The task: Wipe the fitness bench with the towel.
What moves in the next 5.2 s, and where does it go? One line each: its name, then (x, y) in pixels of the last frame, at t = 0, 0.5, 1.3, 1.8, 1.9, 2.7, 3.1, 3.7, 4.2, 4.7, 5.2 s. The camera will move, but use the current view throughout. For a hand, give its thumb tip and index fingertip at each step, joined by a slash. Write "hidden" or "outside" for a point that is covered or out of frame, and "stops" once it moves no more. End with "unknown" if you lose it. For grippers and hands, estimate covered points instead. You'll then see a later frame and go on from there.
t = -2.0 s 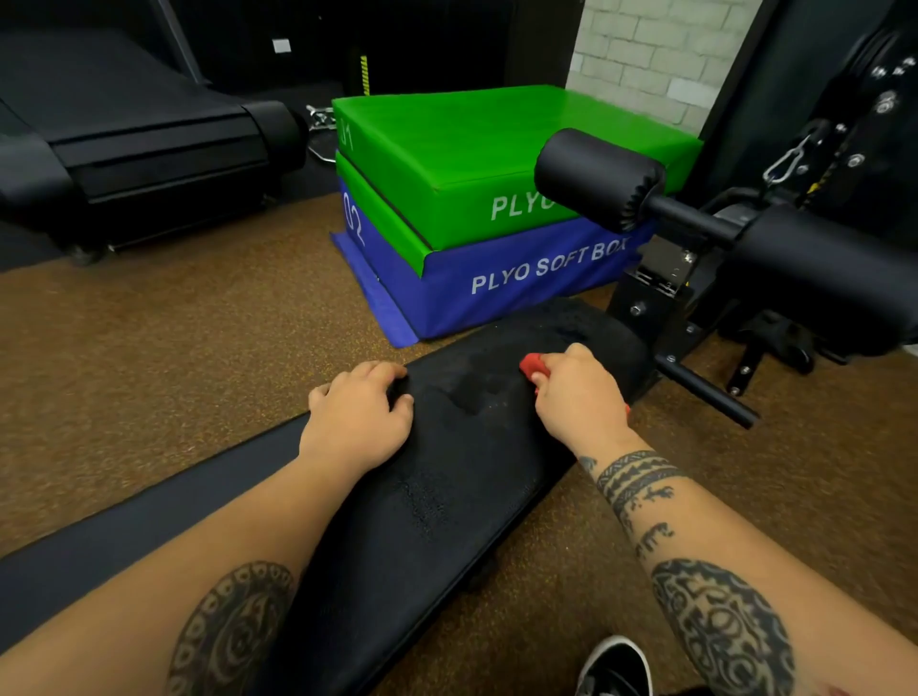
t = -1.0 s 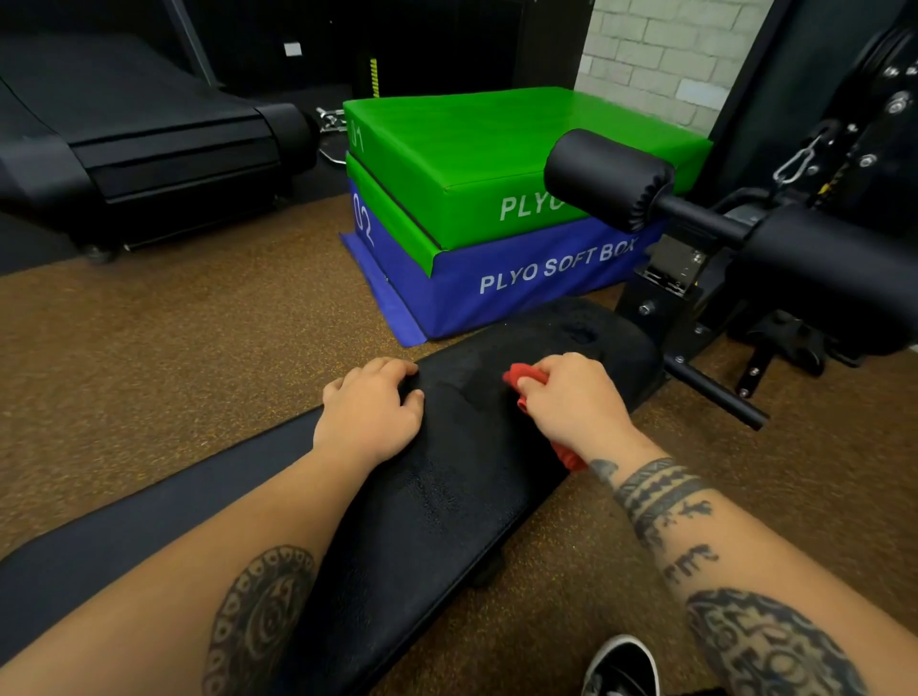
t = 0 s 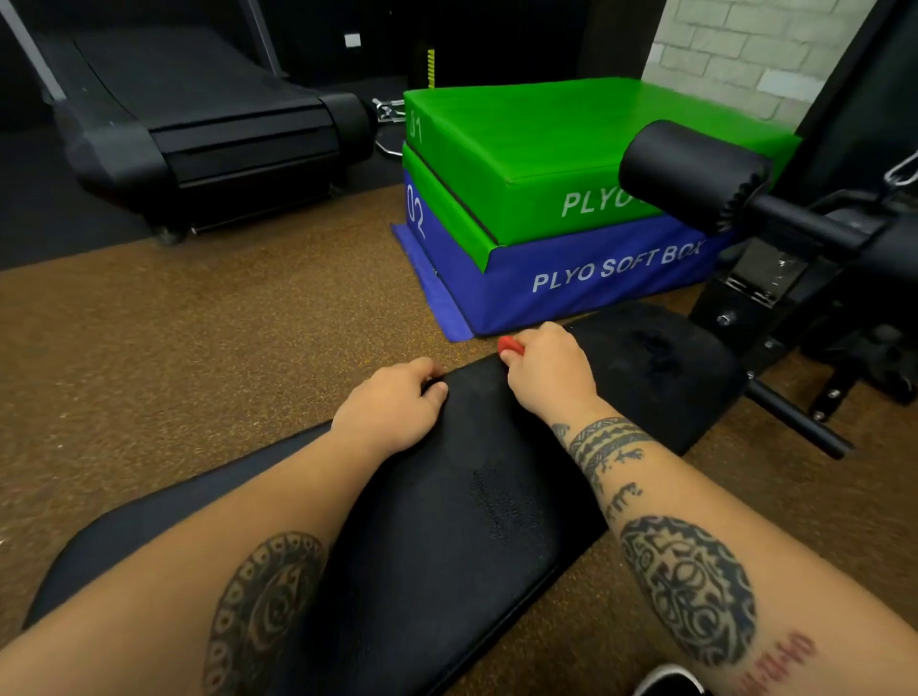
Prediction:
red towel: (511, 346) (501, 418) (468, 448) (510, 419) (488, 447) (547, 474) (531, 463) (449, 625) (614, 569) (692, 486) (647, 545)
left hand: (443, 384)/(443, 378) (431, 382)/(441, 370) (443, 380)/(448, 384) (426, 422)/(440, 390) (426, 426)/(440, 392) (435, 487)/(446, 446) (421, 514)/(435, 470) (388, 530)/(411, 499) (531, 504)/(549, 485) (669, 429)/(643, 434) (606, 442)/(604, 455)
right hand: (505, 350)/(514, 349) (507, 420)/(494, 410) (473, 457)/(454, 449) (501, 435)/(495, 418) (482, 459)/(475, 441) (547, 481)/(549, 478) (526, 466)/(531, 465) (449, 652)/(429, 624) (596, 528)/(584, 538) (720, 416)/(704, 436) (634, 510)/(632, 480)

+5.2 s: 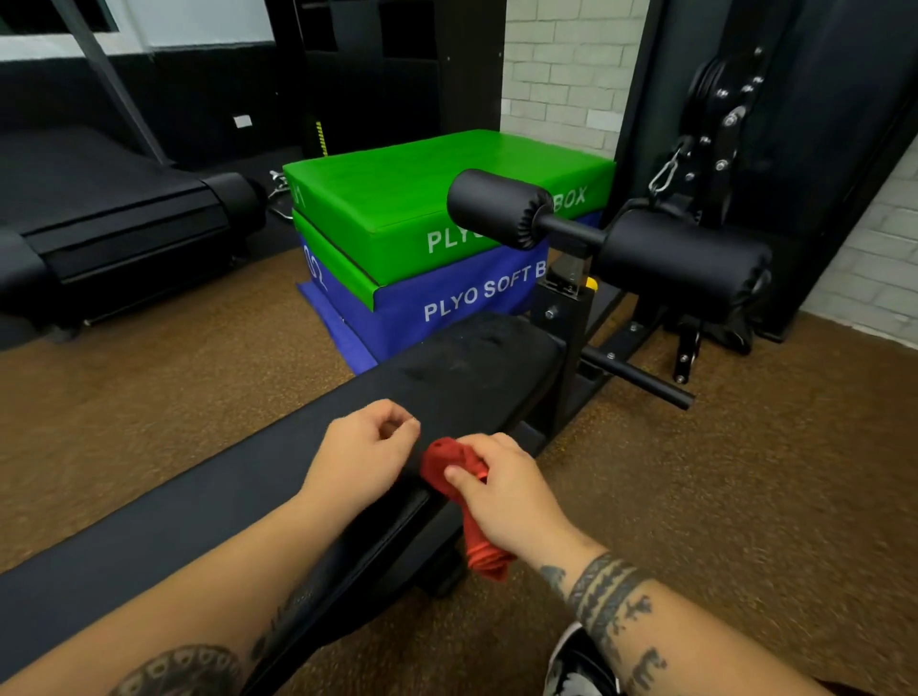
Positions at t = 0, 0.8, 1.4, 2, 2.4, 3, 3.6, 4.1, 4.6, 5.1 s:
red towel: (463, 495) (484, 421) (505, 371) (520, 351) (527, 339) (514, 334) (498, 319) (494, 318) (502, 333) (489, 343)
left hand: (415, 421)/(416, 432) (411, 398)/(412, 385) (414, 386)/(403, 380) stops
right hand: (447, 469)/(449, 448) (471, 408)/(485, 405) (492, 361)/(510, 358) (500, 334)/(514, 330) (514, 318)/(529, 316) (502, 306)/(516, 304) (484, 297)/(499, 288) (469, 302)/(485, 296) (488, 317)/(502, 312) (467, 334)/(475, 327)

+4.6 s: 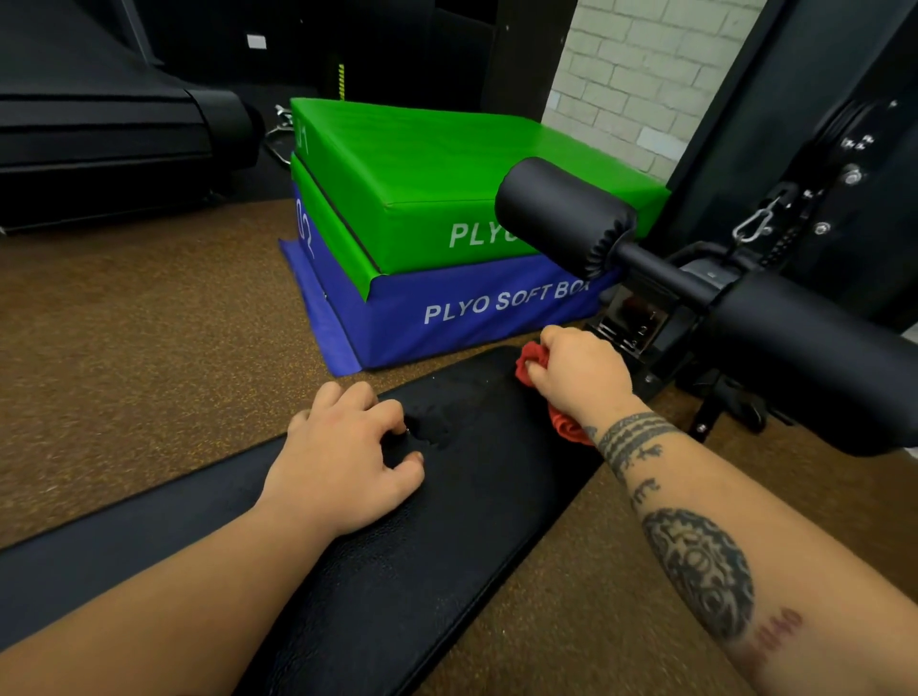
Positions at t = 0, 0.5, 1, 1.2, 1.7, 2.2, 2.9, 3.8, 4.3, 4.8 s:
red towel: (542, 387) (523, 398) (504, 393) (533, 373) (515, 366) (497, 375) (508, 395) (336, 460) (311, 437) (242, 592)
left hand: (423, 455)/(402, 435) (421, 456)/(402, 435) (423, 455)/(402, 434) (423, 455)/(402, 436) (412, 445)/(394, 426) (379, 423)/(366, 414) (379, 425)/(366, 416) (279, 456)/(292, 419) (246, 406)/(253, 374) (179, 481)/(211, 460)
right hand: (528, 363)/(547, 360) (496, 379)/(506, 371) (483, 372)/(492, 363) (516, 349)/(530, 346) (492, 338)/(508, 334) (471, 355)/(481, 346) (480, 364)/(491, 359) (314, 402)/(331, 405) (305, 420)/(317, 412) (227, 601)/(232, 568)

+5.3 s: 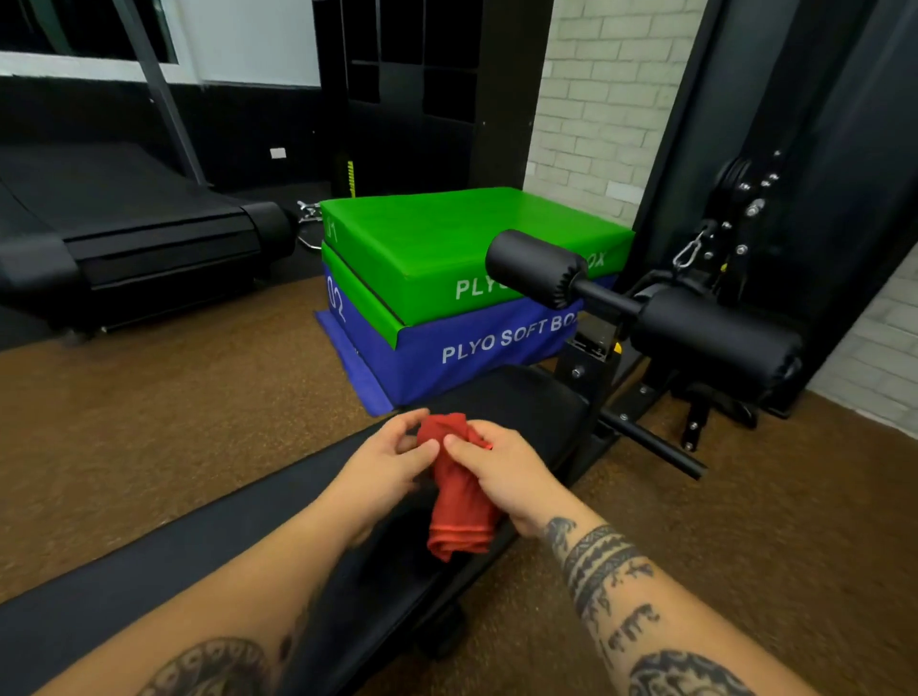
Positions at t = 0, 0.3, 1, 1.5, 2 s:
red towel: (459, 484) (491, 377) (514, 371) (688, 297) (735, 300)
left hand: (440, 446)/(440, 422) (473, 368)/(468, 365) (502, 378)/(512, 368) (685, 275)/(686, 271) (724, 269)/(735, 264)
right hand: (446, 446)/(438, 442) (487, 366)/(478, 350) (518, 374)/(521, 366) (729, 293)/(725, 282) (746, 284)/(753, 266)

